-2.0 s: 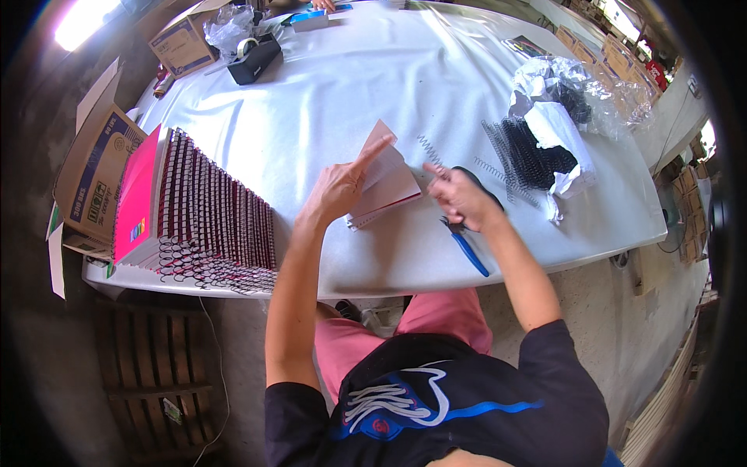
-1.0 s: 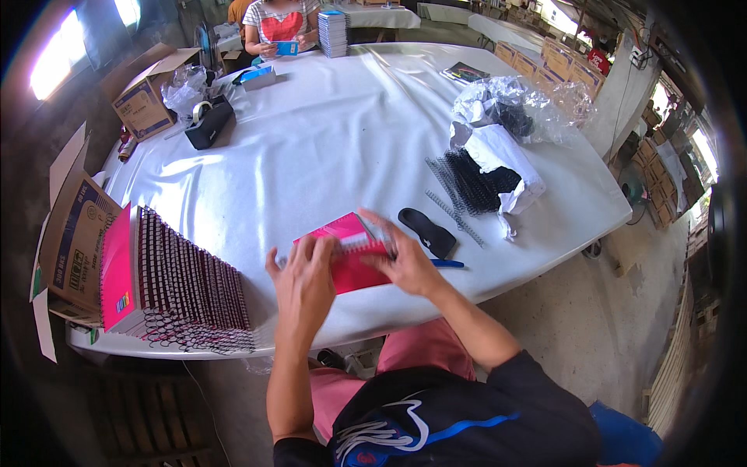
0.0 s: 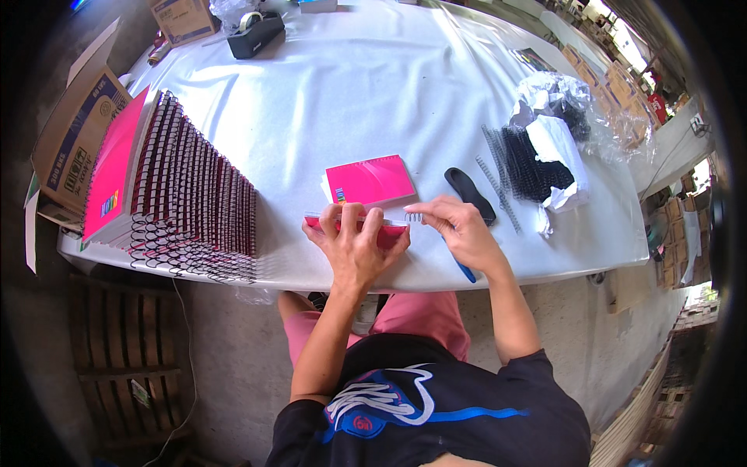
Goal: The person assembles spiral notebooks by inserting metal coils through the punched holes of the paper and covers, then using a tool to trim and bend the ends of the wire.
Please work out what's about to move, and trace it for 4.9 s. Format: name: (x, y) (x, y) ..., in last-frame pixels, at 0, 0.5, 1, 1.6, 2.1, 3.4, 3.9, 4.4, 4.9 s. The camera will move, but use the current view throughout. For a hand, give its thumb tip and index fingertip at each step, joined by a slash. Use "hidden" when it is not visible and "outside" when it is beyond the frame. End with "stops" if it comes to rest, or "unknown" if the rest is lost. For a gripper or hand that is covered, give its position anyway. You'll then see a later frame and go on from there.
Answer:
pink notebook: (365, 230) (373, 232) (377, 252) (381, 250) (376, 246) (381, 241) (361, 221) (349, 213) (360, 222)
black wire coil: (423, 218) (433, 230) (436, 261) (443, 262) (433, 262) (384, 221) (367, 212) (364, 207) (364, 198)
black rubber pad: (469, 194) (469, 194) (466, 192) (426, 235) (440, 246) (445, 190) stops
blue-handled cutting pliers: (465, 269) (465, 269) (465, 269) (465, 269) (465, 269) (465, 269) (392, 266) (391, 287) (445, 251)
left hand: (403, 233)/(378, 216) (403, 234)/(371, 203) (402, 263)/(370, 243) (407, 263)/(374, 240) (405, 260)/(362, 234) (355, 225)/(348, 223) (354, 238)/(338, 233) (345, 248)/(343, 242) (321, 232)/(306, 218)
right hand: (425, 218)/(412, 208) (424, 226)/(413, 202) (466, 220)/(473, 184) (429, 248)/(416, 237) (422, 233)/(410, 222) (464, 233)/(475, 201) (390, 291)/(385, 255) (389, 304)/(377, 267) (441, 269)/(438, 239)

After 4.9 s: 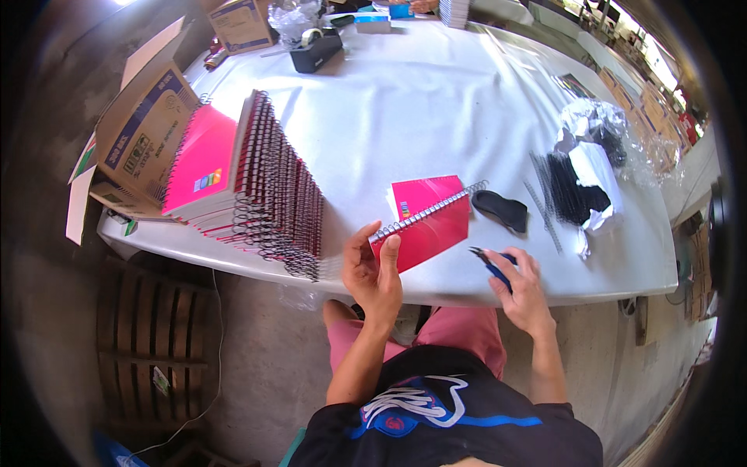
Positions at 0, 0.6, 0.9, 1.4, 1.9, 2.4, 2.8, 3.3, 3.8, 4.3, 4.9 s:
pink notebook: (423, 232) (333, 106) (290, 13) (203, 148) stops
black wire coil: (428, 211) (298, 63) (300, 22) (182, 152) (182, 152) hidden hidden hidden hidden hidden hidden
pink notebook: (425, 193) (425, 193) (425, 193) (425, 193) (425, 193) (435, 192) (437, 199) (446, 195) (443, 186) (440, 187) (420, 239)
black wire coil: (543, 215) (543, 215) (543, 215) (543, 215) (543, 215) (543, 215) (561, 205) (493, 259) (502, 237) (485, 222) (479, 265)
blue-handled cutting pliers: (495, 265) (513, 256) stops
left hand: (391, 238)/(377, 224) (172, 311)/(120, 282) (182, 206)/(159, 181) (190, 195)/(172, 167) (212, 326)/(158, 308) (438, 216)/(435, 190) (428, 186)/(430, 166) (435, 214)/(444, 186) (434, 206)/(442, 181) (433, 188)/(429, 154) (420, 241)/(430, 235)
right hand: (490, 282)/(489, 254) (401, 43)/(385, 17) outside (248, 44)/(237, 52) (382, 65)/(377, 48) (525, 202)/(536, 191) (546, 176)/(551, 161) (466, 228)/(466, 202) (482, 211)/(470, 189) (451, 184)/(458, 162) (460, 291)/(468, 254)

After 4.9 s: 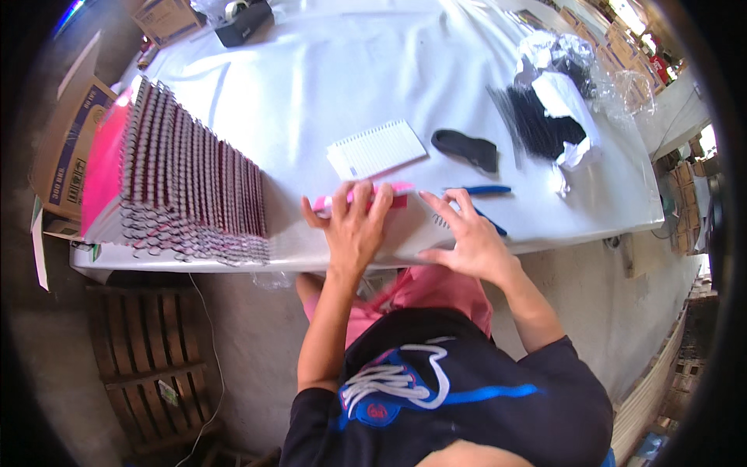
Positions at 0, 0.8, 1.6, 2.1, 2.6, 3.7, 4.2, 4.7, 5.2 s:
pink notebook: (371, 197) (377, 194) (378, 203) (372, 205) (378, 211) (384, 214) (383, 209) (392, 204) (394, 207)
black wire coil: (441, 219) (469, 259) (472, 197) (425, 199) (437, 208) (452, 226) (425, 212) (424, 205) (398, 200)
black rubber pad: (466, 149) (466, 149) (466, 149) (466, 149) (466, 149) (426, 193) (432, 174) (391, 186) (383, 169)
left hand: (374, 199)/(384, 190) (381, 188)/(387, 173) (411, 199)/(378, 187) (412, 202)/(382, 182) (413, 213)/(381, 200) (421, 223)/(372, 203) (414, 218)/(362, 189) (411, 212)/(345, 174) (403, 207)/(343, 176)
right hand: (426, 248)/(430, 206) (477, 254)/(460, 237) (464, 202)/(457, 186) (426, 200)/(416, 195) (434, 210)/(425, 192) (440, 188)/(424, 189) (422, 182)/(407, 175) (400, 178)/(382, 169) (406, 163)/(389, 156)

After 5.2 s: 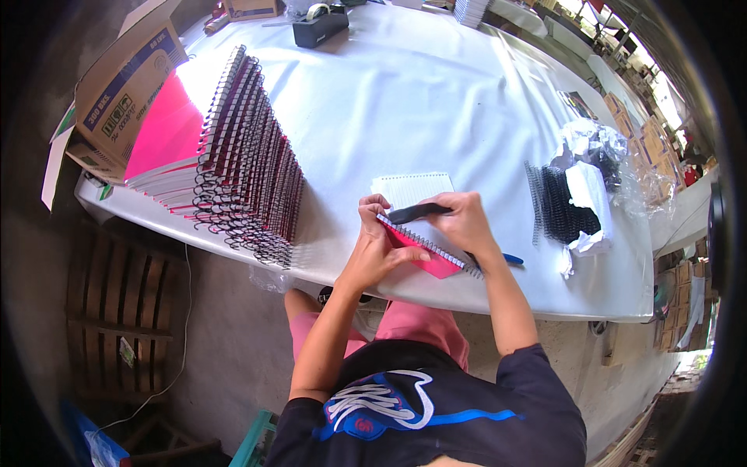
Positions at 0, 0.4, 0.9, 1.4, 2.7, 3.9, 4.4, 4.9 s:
pink notebook: (420, 250) (414, 235) (402, 238) (397, 224) (93, 218) (179, 119) (86, 225) hidden
black wire coil: (428, 245) (420, 217) (410, 227) (408, 217) (231, 55) hidden hidden hidden
black rubber pad: (419, 212) (486, 203) (486, 203) (486, 203) (486, 203) (486, 203) hidden hidden
blue-handled cutting pliers: (505, 259) (486, 264) (463, 263) (427, 274) (484, 271) (484, 271) hidden hidden
left hand: (428, 252)/(382, 208) (394, 225)/(385, 213) (390, 240)/(335, 218) (389, 245)/(339, 224) unknown
right hand: (439, 213)/(426, 202) (484, 272)/(502, 240) (443, 280)/(454, 240) (415, 293)/(420, 255) (290, 68)/outside (165, 92)/(142, 100) (236, 334)/(206, 356) (331, 268)/(328, 255)

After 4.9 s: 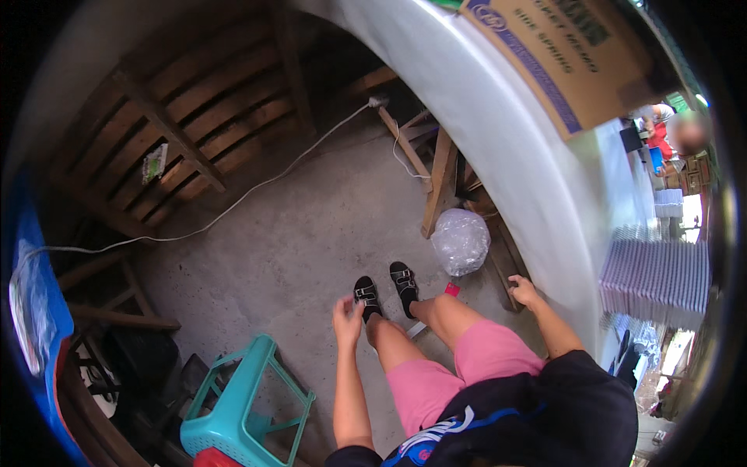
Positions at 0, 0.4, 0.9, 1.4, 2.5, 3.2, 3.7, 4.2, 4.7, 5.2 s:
stack of lined punched pages: (620, 318) (620, 318) (620, 318) (620, 318) (620, 318) (620, 318) (620, 318) (620, 318) (620, 318) (594, 284)
pink punched front cover: (452, 290) (452, 290) (452, 290) (448, 298) (444, 289) (429, 298) (427, 292) (537, 379) (606, 393) (628, 340)
left hand: (363, 300)/(352, 293) (377, 335)/(367, 335) (348, 340)/(345, 354) (350, 333)/(344, 344) (362, 349)/(359, 353) (372, 356)/(368, 357) (382, 356)/(375, 353) (477, 254)/(473, 241) (632, 345)/(638, 343) (599, 289)/(608, 262)
right hand: (507, 290)/(507, 276) (478, 314)/(473, 312) (451, 312)/(451, 314) (450, 314)/(451, 316) (447, 296)/(452, 291) (435, 304)/(440, 298) (428, 296)/(431, 293) (532, 382)/(535, 377) (602, 399)/(612, 390) (634, 350)/(643, 333)

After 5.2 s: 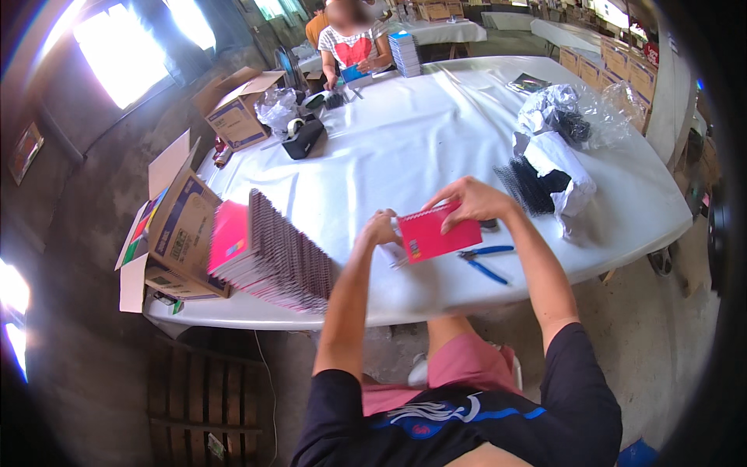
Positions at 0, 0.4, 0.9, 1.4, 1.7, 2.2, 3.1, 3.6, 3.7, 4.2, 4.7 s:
stack of lined punched pages: (393, 248) (397, 253) (385, 243) (411, 249) (421, 251) (418, 264) (420, 289) (407, 256) (411, 258) (420, 287) (409, 274)
pink punched front cover: (439, 231) (422, 252) (428, 257) (421, 263) (426, 262) (427, 269) (394, 261) (374, 256) (376, 257) (434, 306) (426, 285)
punched back cover sheet: hidden hidden hidden hidden hidden hidden (460, 283) (418, 224) (422, 222) (420, 264) (407, 263)
left hand: (399, 244)/(387, 217) (398, 256)/(392, 238) (380, 257)/(367, 234) (400, 256)/(393, 238) (423, 272)/(419, 245) (421, 279)/(417, 255) (417, 300)/(409, 292) (370, 265)/(367, 259) (370, 265)/(366, 258) (412, 314)/(419, 299) (402, 289)/(410, 281)
right hand: (442, 232)/(426, 210) (431, 244)/(424, 233) (437, 257)/(439, 242) (429, 258)/(426, 230) (434, 266)/(435, 231) (434, 257)/(427, 248) (408, 227)/(389, 231) (416, 201)/(404, 199) (421, 201)/(409, 200) (433, 246)/(425, 238) (435, 266)/(417, 243)

